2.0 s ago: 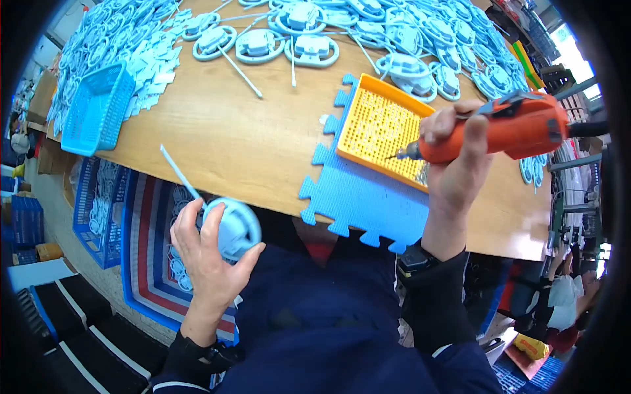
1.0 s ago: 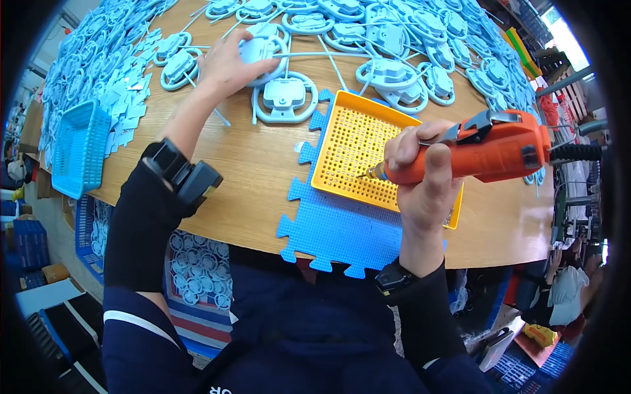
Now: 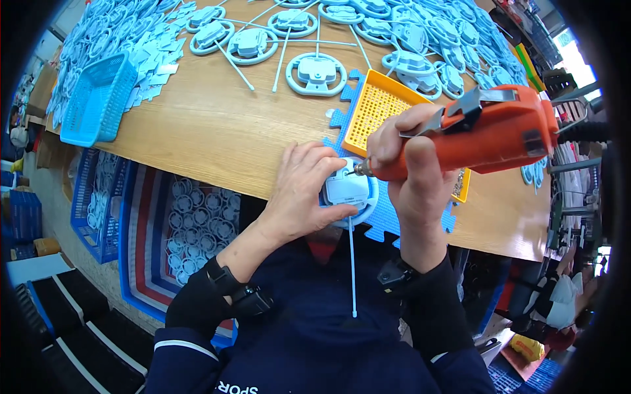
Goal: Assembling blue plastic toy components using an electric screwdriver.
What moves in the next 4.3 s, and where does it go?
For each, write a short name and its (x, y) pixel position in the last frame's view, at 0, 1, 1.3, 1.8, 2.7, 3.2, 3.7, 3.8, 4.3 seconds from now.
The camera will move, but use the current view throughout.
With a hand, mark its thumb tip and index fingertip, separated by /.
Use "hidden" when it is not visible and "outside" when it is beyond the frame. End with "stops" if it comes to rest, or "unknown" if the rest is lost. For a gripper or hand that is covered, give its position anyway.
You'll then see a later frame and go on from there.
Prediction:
orange electric screwdriver: (465, 136) (481, 109) (478, 107) (513, 141) (465, 169) (493, 113) (509, 122) (498, 112) (484, 111)
blue toy steering wheel: (317, 74) (317, 74) (323, 73) (331, 186) (340, 184) (202, 232) hidden hidden hidden
blue toy steering wheel: (341, 13) (341, 13) (341, 13) (341, 13) (341, 13) (341, 13) (352, 13) (340, 13) (300, 159)
left hand: (350, 210)/(344, 164) (278, 148)/(284, 99) (322, 81)/(324, 53) (338, 202)/(323, 165) (348, 205)/(338, 169) (264, 133)/(240, 83) (341, 25)/(346, 16) (337, 14)/(338, 12) (264, 159)/(275, 153)
right hand: (420, 145)/(406, 120) (452, 102)/(442, 93) (444, 97)/(435, 95) (515, 146)/(468, 107) (391, 200)/(390, 160) (486, 120)/(460, 97) (489, 131)/(464, 108) (489, 124)/(461, 102) (460, 109)/(443, 95)

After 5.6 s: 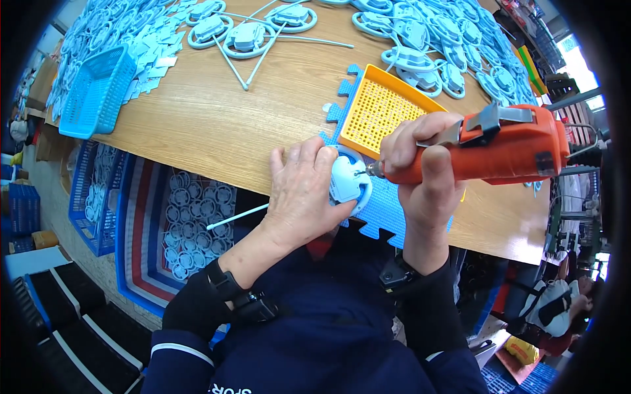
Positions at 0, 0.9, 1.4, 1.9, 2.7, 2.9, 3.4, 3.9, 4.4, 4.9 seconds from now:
orange electric screwdriver: (478, 150) (517, 166) (502, 113) (510, 106) (507, 113) (494, 104) (483, 100) (494, 106) (504, 173) (503, 186)
blue toy steering wheel: (345, 182) (295, 211) hidden hidden hidden hidden hidden hidden hidden hidden
blue toy steering wheel: (210, 31) (210, 31) (211, 39) (259, 47) stops
blue toy steering wheel: (205, 11) (205, 11) (198, 13) (297, 14) (287, 19) stops
blue toy steering wheel: (408, 59) (408, 59) (408, 59) (408, 59) (387, 16) (331, 36) (305, 56) (305, 38) (346, 191) (350, 198)
blue toy steering wheel: (423, 82) (423, 82) (423, 82) (423, 82) (377, 17) (314, 59) (272, 112) stops
left hand: (347, 200)/(333, 154) (297, 226)/(283, 174) (244, 14)/(216, 7) (316, 41)/(310, 19) (353, 15)/(348, 9) (271, 61)/(282, 44) (251, 111)/(268, 60) (315, 55)/(299, 24) (340, 215)/(354, 163) (360, 202)/(354, 193)
right hand: (424, 154)/(418, 130) (504, 163)/(472, 133) (494, 117)/(468, 94) (506, 113)/(479, 91) (491, 107)/(469, 88) (467, 95)/(452, 84) (457, 91)/(445, 89) (479, 98)/(461, 88) (510, 187)/(460, 139) (521, 207)/(469, 152)

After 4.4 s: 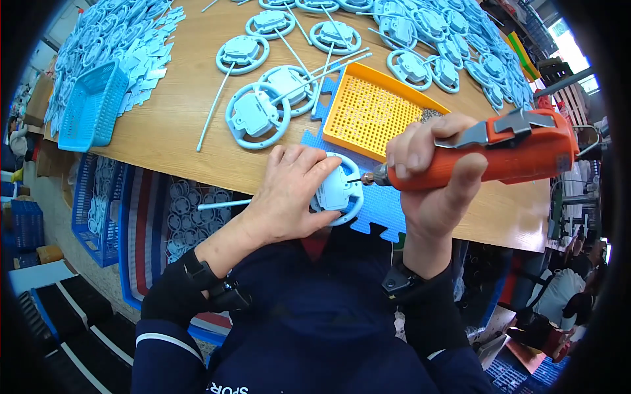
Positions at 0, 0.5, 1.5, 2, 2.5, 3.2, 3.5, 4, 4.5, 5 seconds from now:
orange electric screwdriver: (488, 155) (487, 169) (460, 150) (483, 174) (506, 199) (468, 156) (457, 135) (462, 95) stops
blue toy steering wheel: (257, 114) (257, 114) (257, 114) (257, 114) (257, 114) (257, 114) (257, 114) (257, 114) (267, 161) (347, 185)
left hand: (331, 213)/(340, 160) (349, 198)/(342, 189) (347, 212)/(344, 163) (346, 200)/(345, 191) (351, 217)/(354, 206) (353, 194)/(350, 181) (358, 198)/(353, 179) (257, 168)/(251, 122) (280, 174)/(264, 135) (339, 231)/(340, 182)
right hand: (494, 168)/(438, 123) (509, 189)/(449, 135) (433, 170)/(401, 133) (521, 228)/(451, 143) (535, 263)/(473, 170) (448, 180)/(409, 136) (409, 163)/(394, 132) (458, 106)/(416, 85) (453, 96)/(420, 82) (454, 99)/(421, 81)

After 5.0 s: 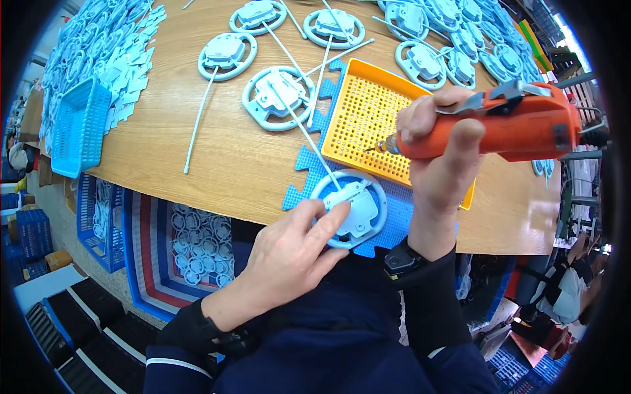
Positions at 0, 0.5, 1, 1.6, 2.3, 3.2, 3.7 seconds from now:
orange electric screwdriver: (495, 125) (510, 256) (507, 265) (514, 214) (505, 140) (530, 233) (462, 285)
blue toy steering wheel: (279, 98) (279, 98) (279, 98) (279, 98) (284, 96) (330, 196) (336, 196)
blue toy steering wheel: (349, 207) (364, 209) (367, 209) (354, 204) (258, 168) stops
left hand: (340, 256)/(341, 206) (365, 234)/(353, 193) (365, 236)/(355, 193) (353, 230)/(352, 185) (283, 113)/(285, 74) (344, 217)/(331, 173) (345, 213)/(336, 176)
right hand: (489, 139)/(442, 97) (508, 306)/(470, 205) (480, 298)/(453, 209) (500, 242)/(458, 184) (493, 157)/(446, 115) (541, 284)/(479, 165) (406, 334)/(376, 210)

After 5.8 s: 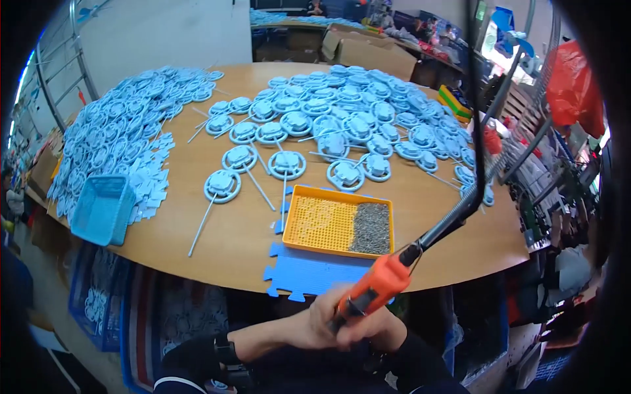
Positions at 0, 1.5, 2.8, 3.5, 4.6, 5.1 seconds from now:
orange electric screwdriver: (373, 289) (333, 200) (397, 225) (458, 214) (422, 180) (377, 176)
pair of blue toy steering wheels: hidden hidden hidden hidden (255, 207) (260, 255)
left hand: (358, 339)/(366, 313) (309, 264)/(301, 228) (323, 310)/(330, 285) (352, 285)/(361, 257) (238, 195)/(232, 197) (243, 253)/(238, 259)
right hand: (340, 342)/(329, 321) (302, 222)/(314, 190) (375, 252)/(381, 215) (437, 223)/(435, 214) (403, 188)/(396, 180) (367, 181)/(356, 176)

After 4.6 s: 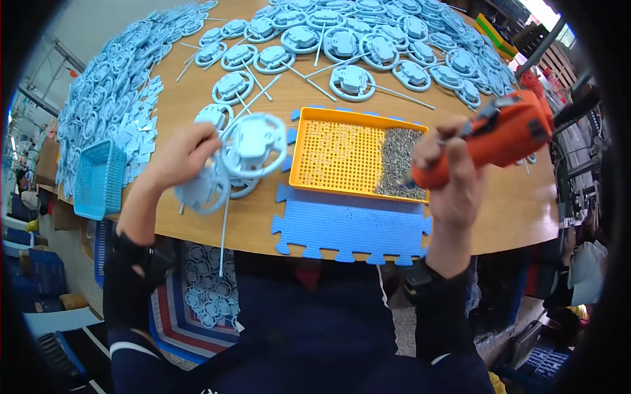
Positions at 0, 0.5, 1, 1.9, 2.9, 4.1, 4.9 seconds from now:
orange electric screwdriver: (488, 138) (414, 115) (406, 114) (304, 153) (367, 123) (328, 205) (373, 127)
pair of blue toy steering wheels: (242, 155) (255, 213) (271, 233) (283, 236) (273, 227) (274, 226) (197, 295)
left hand: (217, 143)/(210, 147) (235, 212)/(229, 220) (255, 242)/(251, 249) (276, 251)/(272, 257) (245, 229)/(255, 224) (252, 226)/(260, 222) (198, 317)/(190, 309)
right hand: (458, 146)/(444, 125) (399, 125)/(379, 111) (385, 121)/(371, 111) (262, 199)/(275, 148) (353, 137)/(336, 127) (313, 239)/(303, 190) (368, 143)/(339, 126)

